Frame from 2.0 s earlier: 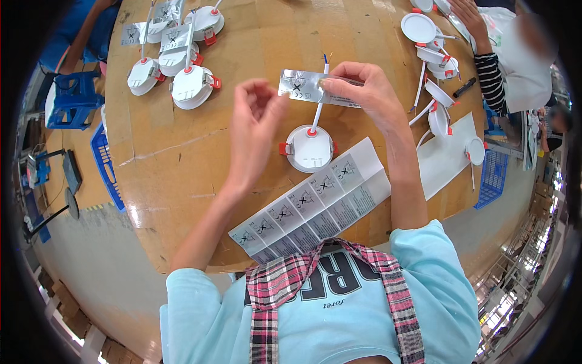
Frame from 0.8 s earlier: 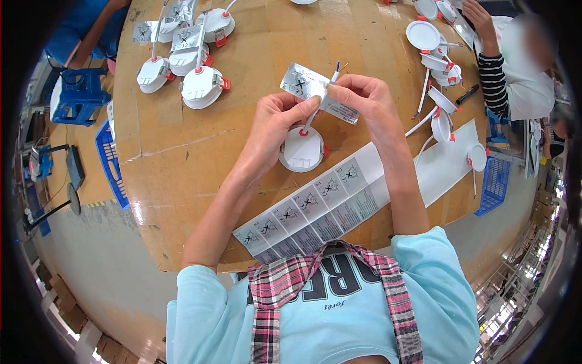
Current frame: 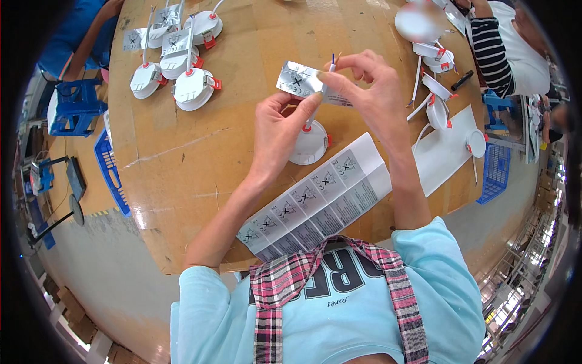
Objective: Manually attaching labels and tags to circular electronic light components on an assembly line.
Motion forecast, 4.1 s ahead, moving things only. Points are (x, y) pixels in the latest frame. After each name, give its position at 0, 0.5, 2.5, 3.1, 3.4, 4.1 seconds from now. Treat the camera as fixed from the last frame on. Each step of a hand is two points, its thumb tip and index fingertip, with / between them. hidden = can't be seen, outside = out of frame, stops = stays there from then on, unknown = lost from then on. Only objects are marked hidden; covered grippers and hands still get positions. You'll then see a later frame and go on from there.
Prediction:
left hand: (320, 98)/(317, 98) (311, 45)/(333, 51) (298, 73)/(307, 73) (293, 73)/(303, 73) stops
right hand: (332, 73)/(340, 64) (344, 87)/(348, 80) (324, 78)/(328, 78) stops

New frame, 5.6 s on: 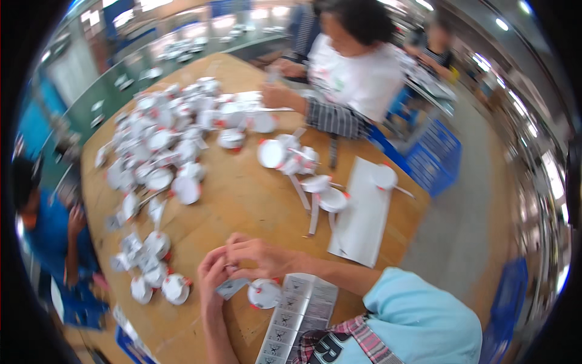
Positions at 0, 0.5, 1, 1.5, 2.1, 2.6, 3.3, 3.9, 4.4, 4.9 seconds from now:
silver printed adhesive label: (232, 288) (245, 281) (237, 284) (240, 284) (248, 287) (244, 290) (247, 290) (267, 271) (265, 280) (253, 268)
white round downlight with cable and red clips: (264, 293) (275, 295) (272, 297) (275, 296) (277, 301) (277, 308) (281, 303) (272, 302) stops
left hand: (222, 257)/(227, 247) (225, 252)/(230, 241) (217, 256)/(220, 245) (218, 255)/(223, 244) (246, 262)/(234, 248) (245, 274)/(239, 261) (245, 269)/(235, 247) (187, 265)/(189, 235) (256, 286)/(250, 283) (244, 272)/(241, 275)
right hand: (235, 277)/(235, 269) (254, 276)/(248, 269) (251, 278)/(250, 271) (253, 276)/(254, 268) (253, 278)/(250, 270) (251, 284)/(250, 271) (254, 280)/(258, 271) (269, 270)/(274, 262) (270, 278)/(270, 270) (259, 260)/(257, 256)

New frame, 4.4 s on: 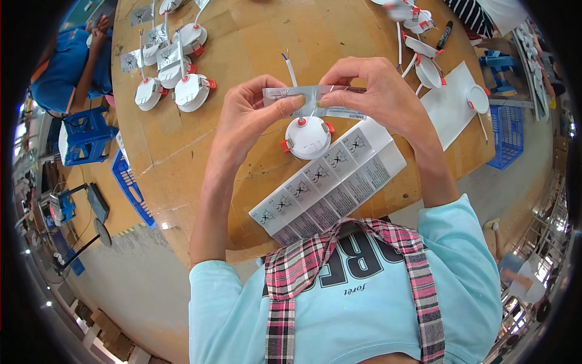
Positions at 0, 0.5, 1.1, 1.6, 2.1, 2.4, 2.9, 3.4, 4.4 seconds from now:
silver printed adhesive label: (314, 101) (301, 84) (297, 83) (297, 85) (300, 85) (303, 86) (304, 87) (302, 90) (294, 114)
left hand: (298, 103)/(290, 99) (286, 85)/(280, 89) (280, 81)/(276, 88) (281, 82)/(279, 86) (285, 83)/(285, 84) (293, 88)/(290, 85) (297, 91)/(291, 84) (299, 93)/(290, 79) (310, 88)/(322, 84)
right hand: (324, 99)/(326, 92) (314, 76)/(312, 72) (308, 74)/(304, 70) (308, 77)/(303, 72) (310, 75)/(304, 72) (309, 77)/(307, 75) (310, 74)/(310, 72) (310, 89)/(311, 89) (318, 112)/(320, 100)

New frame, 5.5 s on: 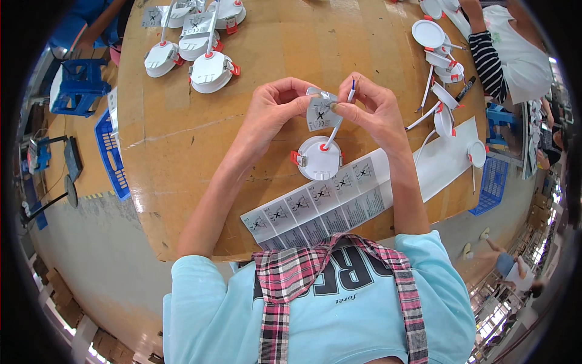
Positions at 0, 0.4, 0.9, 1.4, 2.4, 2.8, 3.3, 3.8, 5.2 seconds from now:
silver printed adhesive label: (322, 111) (322, 120) (338, 136) (344, 122) (331, 101) (331, 101) (331, 100) (334, 102) (332, 95)
white round downlight with cable and red clips: (319, 158) (321, 159) (331, 156) (332, 156) (325, 152) stops
left hand: (310, 97)/(316, 94) (340, 82)/(334, 64) (339, 81)/(328, 76) (333, 88)/(319, 67) (318, 94)/(310, 101) (318, 93)/(313, 100) (317, 92)/(317, 95) (325, 101)/(315, 99) (318, 91)/(311, 95)
right hand: (335, 111)/(340, 107) (345, 118)/(344, 104) (352, 133)/(358, 126) (358, 119)/(354, 102) (345, 98)/(337, 90) (345, 98)/(337, 92) (345, 97)/(339, 90) (347, 99)/(345, 96) (347, 92)/(340, 85)

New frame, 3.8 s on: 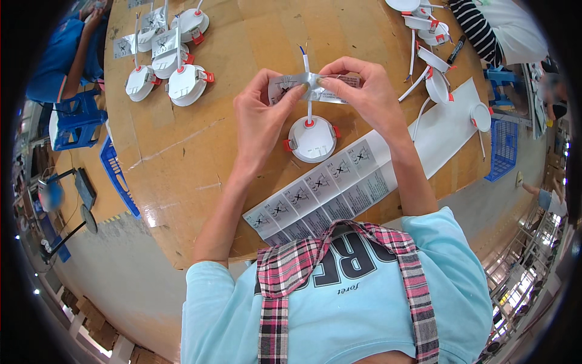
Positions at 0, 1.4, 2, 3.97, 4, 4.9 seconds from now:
silver printed adhesive label: (312, 88) (309, 82) (312, 85) (299, 97) (299, 97) (301, 91)
left hand: (302, 89)/(292, 89) (294, 80)/(288, 86) (296, 80)/(291, 85) (298, 82)/(306, 82) (297, 82)/(304, 82) (290, 80)/(294, 80)
right hand: (324, 83)/(322, 80) (323, 76)/(316, 69) (324, 64)/(322, 60) (320, 102)/(322, 91) (317, 100)/(321, 90) (312, 89)/(320, 85)

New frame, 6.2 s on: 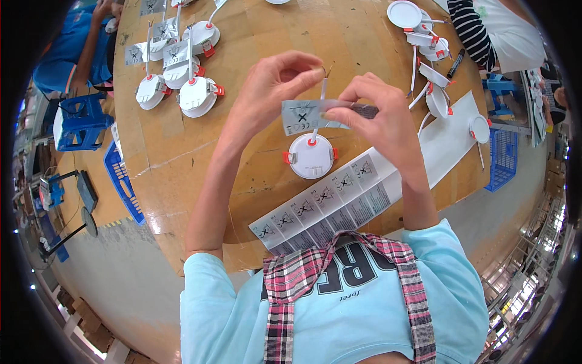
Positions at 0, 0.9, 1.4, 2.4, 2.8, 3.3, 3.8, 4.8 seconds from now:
silver printed adhesive label: (320, 115) (319, 101) (318, 101) (323, 102) (326, 102) (310, 130) (312, 117) (312, 107)
left hand: (319, 80)/(318, 77) (311, 101)/(308, 96) (309, 99)/(309, 94) (324, 109)/(317, 102) (296, 100)/(298, 87) (334, 97)/(356, 99) (316, 95)/(323, 97) (298, 92)/(306, 92)
right hand: (329, 119)/(342, 109) (333, 96)/(328, 90) (330, 96)/(326, 90) (329, 95)/(329, 96) (335, 96)/(335, 99) (334, 123)/(334, 115) (330, 119)/(337, 109) (326, 106)/(333, 102)

